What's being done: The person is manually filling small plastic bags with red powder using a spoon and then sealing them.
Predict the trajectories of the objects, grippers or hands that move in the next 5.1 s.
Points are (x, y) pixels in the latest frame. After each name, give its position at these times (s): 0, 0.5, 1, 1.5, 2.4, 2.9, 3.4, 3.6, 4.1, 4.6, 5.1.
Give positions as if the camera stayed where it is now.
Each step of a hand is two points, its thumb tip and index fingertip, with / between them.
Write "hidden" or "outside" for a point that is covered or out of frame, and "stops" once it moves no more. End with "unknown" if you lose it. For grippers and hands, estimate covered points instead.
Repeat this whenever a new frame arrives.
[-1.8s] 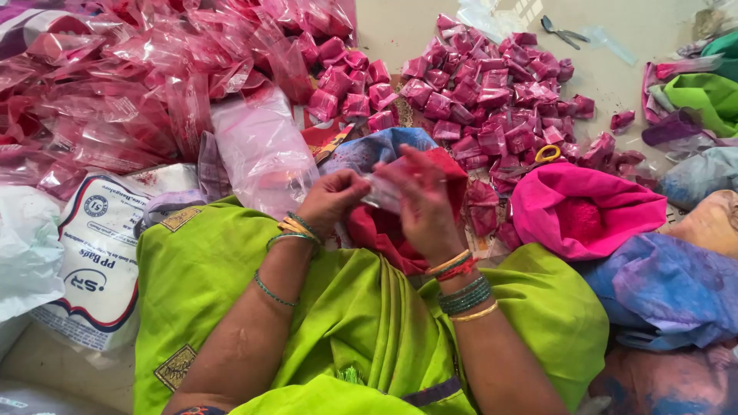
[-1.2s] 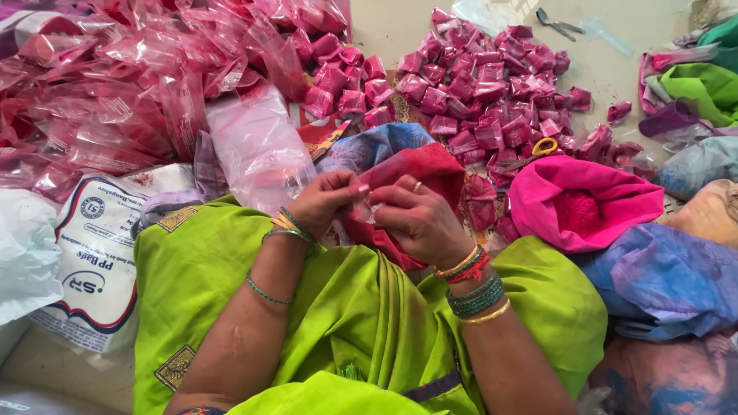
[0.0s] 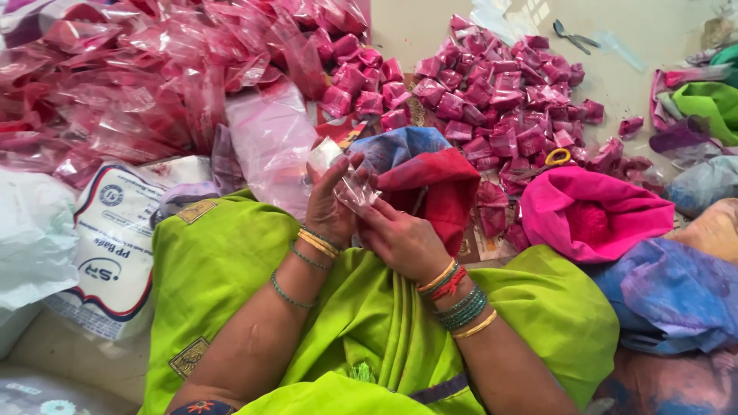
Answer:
small clear plastic bag: (349, 187) (345, 180) (345, 185) (342, 184) (350, 196) (340, 212) (337, 218) stops
small metal spoon: hidden (418, 201) (408, 211) (420, 214) (444, 222) (431, 223) (431, 228) (422, 231) (386, 233) (436, 215) (430, 221)
left hand: (345, 166)/(325, 137) (320, 151)/(337, 152) (323, 157)/(339, 156) (327, 159)/(344, 158) (332, 169)/(343, 165) (315, 187)/(327, 186) (309, 196)/(332, 197) (306, 195)/(330, 196) (307, 196)/(334, 200) stops
right hand: (364, 236)/(350, 197) (442, 185)/(445, 181) (413, 197)/(422, 189) (411, 189)/(424, 192) (443, 214)/(448, 221) (443, 221)/(450, 226) (454, 234)/(465, 239) (452, 238)/(462, 242) (405, 239)/(415, 243) (449, 218)/(453, 224) (426, 214)/(431, 221)

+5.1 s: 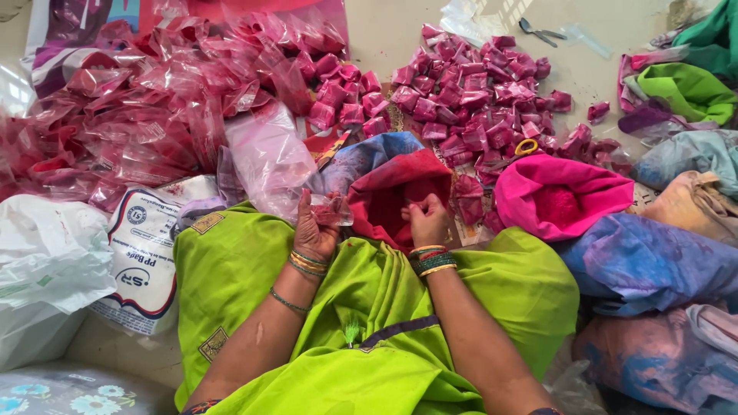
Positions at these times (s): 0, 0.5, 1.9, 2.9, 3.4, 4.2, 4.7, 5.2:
small metal spoon: (415, 207) (412, 209) (414, 206) (402, 209) (408, 211) (375, 208) (400, 196) (411, 212)
right hand: (412, 202)/(417, 207) (423, 210)/(432, 214) (421, 206)/(426, 211) (408, 206)/(417, 207) (427, 214)/(438, 216) (397, 212)/(406, 215) (418, 210)/(421, 214) (422, 206)/(429, 207)

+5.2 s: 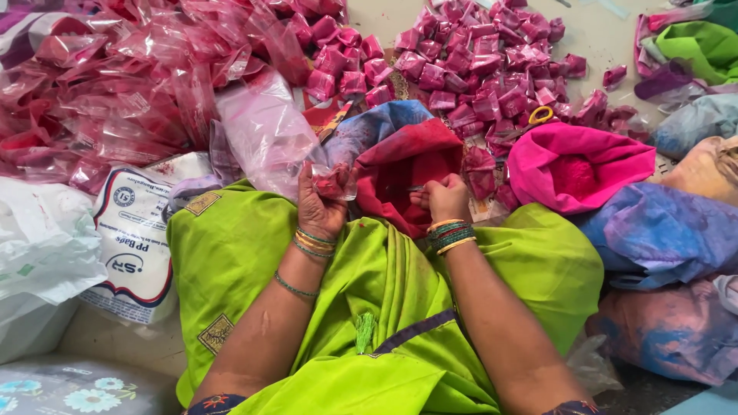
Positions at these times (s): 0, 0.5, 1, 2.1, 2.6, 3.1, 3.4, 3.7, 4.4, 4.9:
small clear plastic bag: (332, 183) (335, 184) (337, 175) (340, 171) (339, 177) (338, 176) (340, 172) (349, 172) (354, 169) (345, 163)
small metal spoon: (416, 189) (408, 189) (421, 188) (395, 164) (415, 184) (415, 177) (423, 178) (439, 181) (396, 174) (404, 149)
left hand: (304, 163)/(336, 165) (305, 163)/(335, 166) (302, 160)/(327, 154) (309, 161)/(339, 153) (311, 162)/(334, 156) (310, 162)/(337, 155) (308, 160)/(336, 153) (318, 159)/(339, 152) (327, 155)/(355, 152) (316, 154)/(333, 147)
right hand: (429, 182)/(436, 183) (416, 185)/(426, 185) (441, 189)/(451, 191) (418, 178)/(420, 190) (425, 180)/(432, 182) (428, 177)/(437, 179) (443, 183)/(453, 187) (463, 188)/(475, 192) (406, 176)/(410, 183) (421, 173)/(434, 187)

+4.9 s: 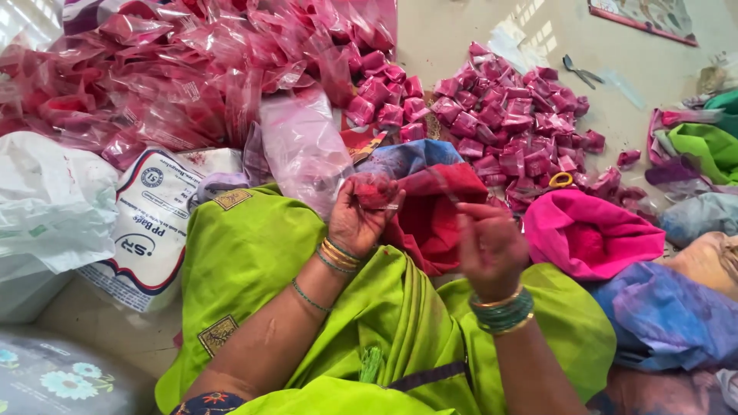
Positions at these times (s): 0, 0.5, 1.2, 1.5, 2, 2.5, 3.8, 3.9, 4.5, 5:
small clear plastic bag: (375, 193) (391, 197) (422, 202) (420, 207) (403, 208) (406, 206) (360, 158) (378, 178) (365, 179) (371, 173)
small metal spoon: (449, 194) hidden hidden hidden hidden hidden (415, 211) (415, 221) (427, 216) (438, 212)
left hand: (348, 178)/(368, 176) (367, 175)/(405, 175) (400, 208)/(421, 183) (413, 242)/(426, 208) (404, 243)/(413, 212) (406, 229)/(414, 208) (378, 191)/(357, 150) (390, 203)/(374, 158) (356, 176)/(375, 169) (386, 201)/(375, 167)
right hand: (460, 219)/(470, 236) (437, 218)/(422, 181) (440, 205)/(444, 199) (441, 202)/(445, 192) (424, 221)/(421, 209) (419, 212)/(422, 203) (429, 204)/(431, 206) (412, 205)/(418, 208) (428, 202)/(425, 209) (445, 209)/(438, 207)

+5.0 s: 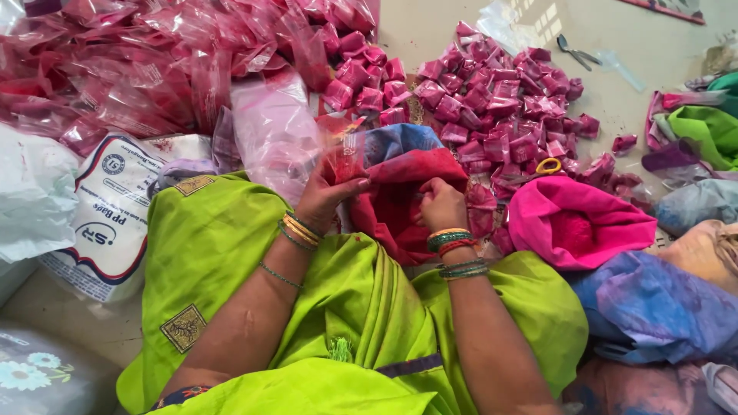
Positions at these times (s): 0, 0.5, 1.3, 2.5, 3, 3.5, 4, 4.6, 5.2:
small clear plastic bag: (345, 156) (350, 161) (373, 176) (375, 183) (370, 193) (375, 184) (335, 152) (359, 166) (362, 165)
small metal spoon: (420, 196) (408, 203) (454, 165) (409, 178) (414, 186) (418, 192) (420, 197) (419, 197) (440, 186)
left hand: (361, 184)/(350, 149) (367, 191)/(356, 158) (368, 202)/(366, 168) (332, 165)/(374, 181) (359, 208)/(383, 199) (365, 217)/(375, 180) (346, 173)/(338, 144) (367, 195)/(360, 159) (365, 198)/(363, 161)
right hand: (428, 192)/(420, 191) (425, 198)/(418, 196) (491, 165)/(481, 159) (446, 187)/(422, 167) (431, 193)/(401, 175) (435, 203)/(413, 183) (436, 188)/(429, 185) (432, 189)/(426, 189) (473, 183)/(463, 179)

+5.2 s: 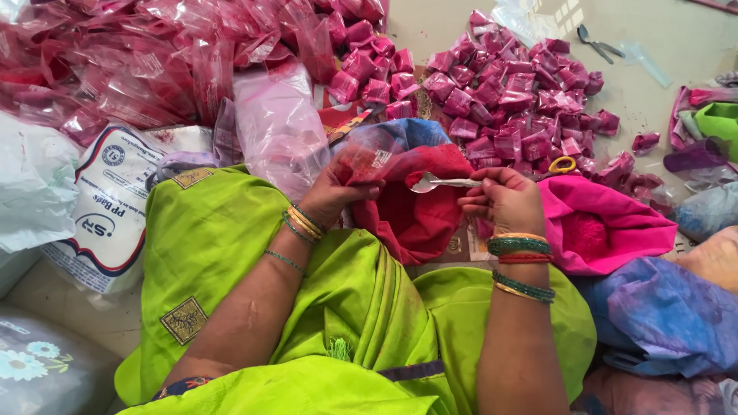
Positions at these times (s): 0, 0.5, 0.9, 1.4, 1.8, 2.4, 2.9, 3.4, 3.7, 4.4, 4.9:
small clear plastic bag: (369, 159) (367, 158) (366, 156) (373, 167) (374, 172) (352, 156) (308, 126) (162, 82) (32, 5) hidden hidden
small metal spoon: (450, 182) (428, 198) (424, 196) (464, 175) (433, 144) (468, 132) (421, 212) (422, 214) (427, 215) (436, 202) (431, 193)
left hand: (371, 194)/(370, 155) (371, 187)/(369, 155) (371, 186)/(368, 154) (371, 193)/(370, 159) (374, 201)/(378, 167) (357, 185)/(378, 156) (299, 133)/(310, 126) (181, 82)/(179, 83) outside/(21, 6) outside (317, 167)/(321, 161)
right hand: (485, 180)/(475, 175) (438, 196)/(434, 189) (448, 196)/(439, 191) (504, 178)/(493, 171) (476, 144)/(463, 133) (506, 153)/(510, 142) (440, 200)/(434, 197) (441, 201)/(436, 199) (448, 205)/(443, 202) (453, 198)/(449, 191) (452, 185)/(449, 180)

